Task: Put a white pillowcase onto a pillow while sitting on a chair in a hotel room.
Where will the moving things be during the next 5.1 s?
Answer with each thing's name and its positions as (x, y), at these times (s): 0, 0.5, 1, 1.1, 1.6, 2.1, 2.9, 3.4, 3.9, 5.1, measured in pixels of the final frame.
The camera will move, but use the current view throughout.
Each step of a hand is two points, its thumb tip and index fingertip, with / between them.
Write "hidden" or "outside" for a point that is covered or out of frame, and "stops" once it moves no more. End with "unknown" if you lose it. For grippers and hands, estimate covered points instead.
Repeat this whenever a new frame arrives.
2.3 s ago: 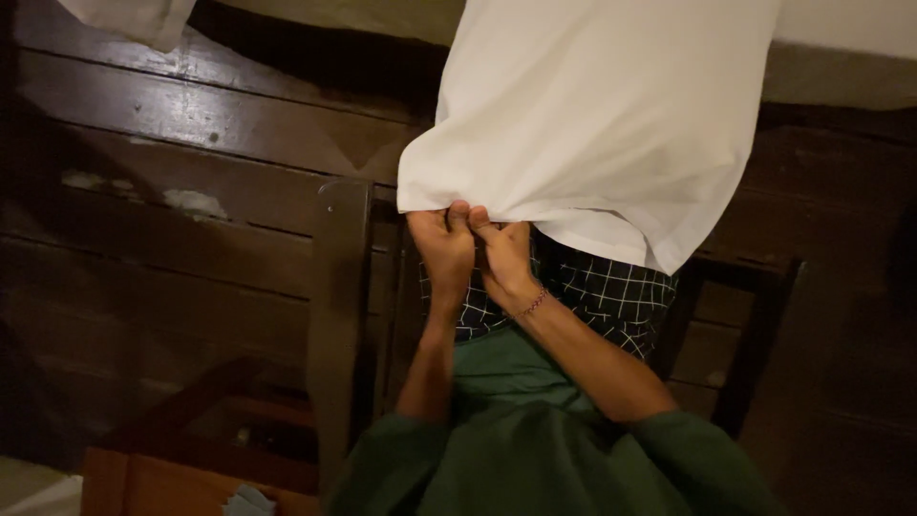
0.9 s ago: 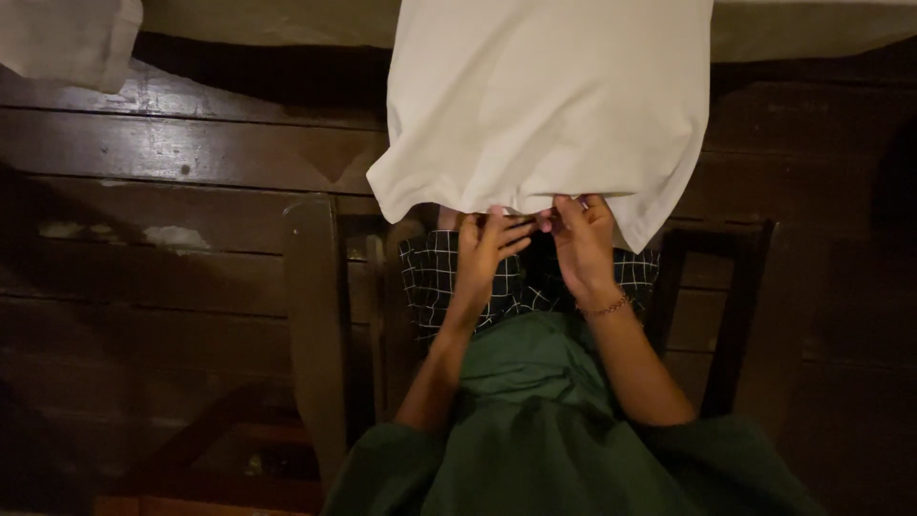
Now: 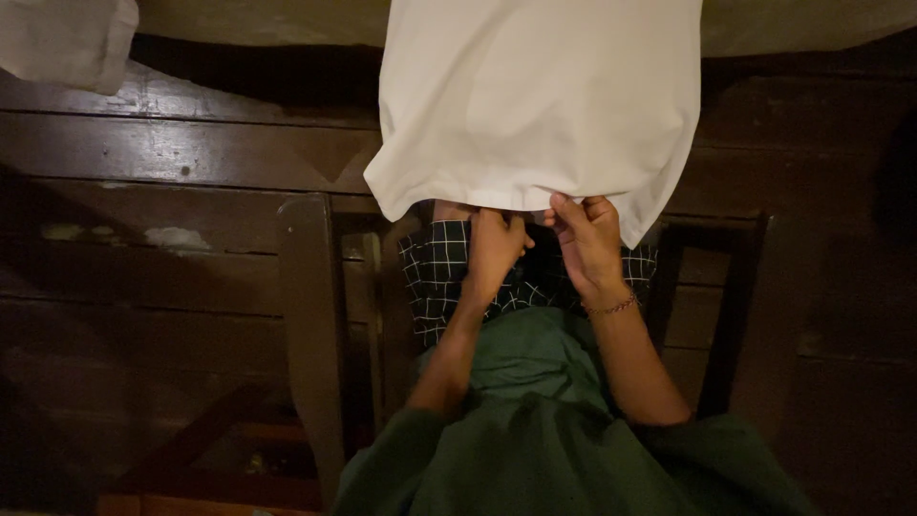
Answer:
pillow in white pillowcase: (539, 79) (538, 80) (540, 80) (539, 80) (537, 76) (539, 68) (525, 64) (533, 60) (526, 55) (520, 59)
left hand: (514, 221)/(518, 209) (512, 212)/(518, 199) (521, 217)/(519, 201) (520, 217)/(518, 201) (530, 215)/(530, 203) (536, 200)/(533, 210) (539, 212)/(517, 192) (544, 203)/(527, 187) (517, 200)/(515, 190) (559, 202)/(550, 195)
right hand: (555, 199)/(564, 191) (558, 205)/(569, 197) (556, 204)/(568, 204) (554, 202)/(567, 204) (550, 205)/(566, 205) (571, 222)/(563, 252) (542, 214)/(541, 206) (552, 210)/(545, 213) (605, 214)/(612, 223) (603, 209)/(614, 199)

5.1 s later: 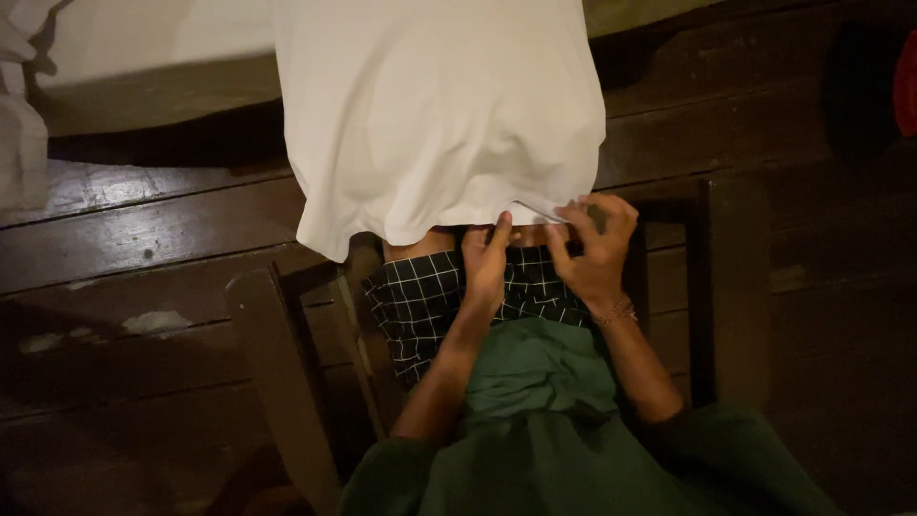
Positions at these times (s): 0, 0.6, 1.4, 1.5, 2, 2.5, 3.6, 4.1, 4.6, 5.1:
pillow in white pillowcase: (438, 86) (440, 82) (441, 82) (438, 82) (438, 80) (440, 81) (444, 76) (441, 47) outside outside
left hand: (510, 217)/(501, 209) (511, 206)/(519, 207) (519, 210)/(519, 204) (518, 212)/(518, 202) (520, 210)/(519, 204) (533, 205)/(530, 201) (547, 211)/(551, 229) (468, 272)/(487, 240) (367, 64)/outside outside
right hand: (550, 221)/(558, 212) (533, 203)/(547, 179) (547, 197)/(546, 197) (547, 200)/(546, 201) (550, 200)/(543, 202) (551, 205)/(545, 207) (557, 212)/(551, 232) (651, 202)/(641, 216) (497, 39)/(505, 3) outside

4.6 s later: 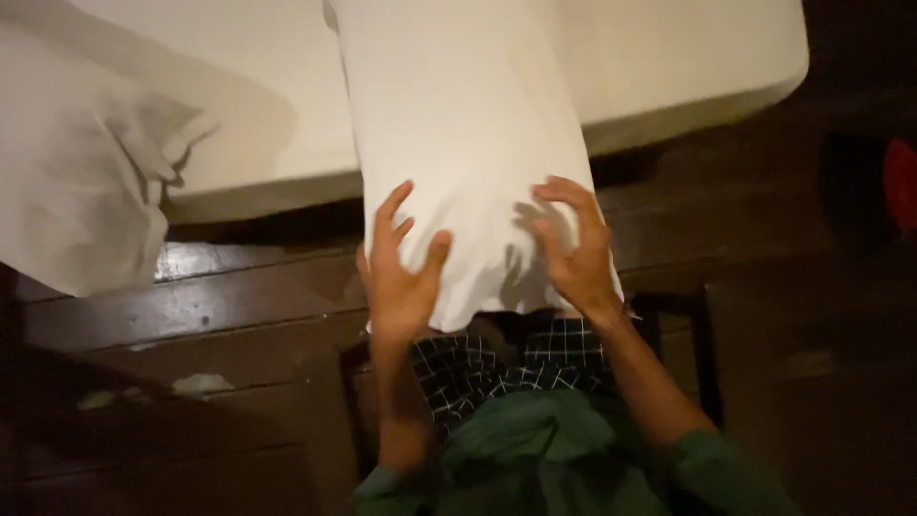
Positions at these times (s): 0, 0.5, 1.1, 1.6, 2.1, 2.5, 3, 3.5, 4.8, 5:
pillow in white pillowcase: (466, 136) (449, 115) (434, 87) (378, 48) (199, 10) outside outside outside outside outside
white pillow with pointed corners: (60, 158) (60, 158) (60, 158) (60, 158) (60, 158) (60, 158) (60, 158) (60, 158) outside outside
left hand: (450, 238)/(408, 188) (448, 142)/(406, 109) (399, 149)/(348, 137) (340, 122)/(333, 148) (232, 150)/(211, 138) (111, 191)/(104, 194) (107, 162)/(123, 191) (208, 166)/(194, 149) outside outside
right hand: (535, 216)/(540, 194) (423, 103)/(422, 51) outside (495, 112)/(508, 116) (457, 177)/(467, 156) (359, 189)/(385, 160) (216, 142)/(265, 137) (334, 104)/(358, 88) (28, 117)/(66, 93) (24, 136)/(110, 101)

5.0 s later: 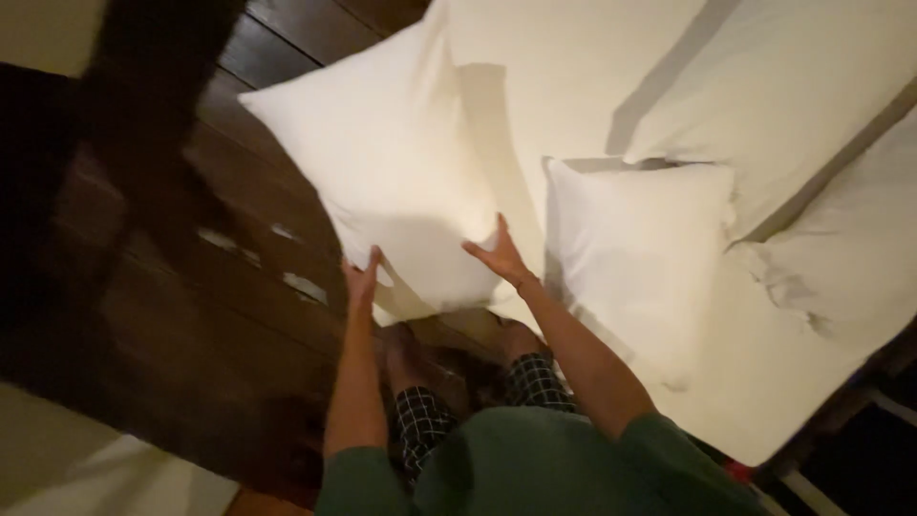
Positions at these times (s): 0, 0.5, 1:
white pillow with pointed corners: (394, 169) (471, 235) (501, 222)
left hand: (381, 248)/(350, 251) (447, 274)/(447, 282) (482, 225)/(462, 229)
right hand: (462, 241)/(499, 211) (555, 247)/(571, 248) (561, 263)/(542, 271)

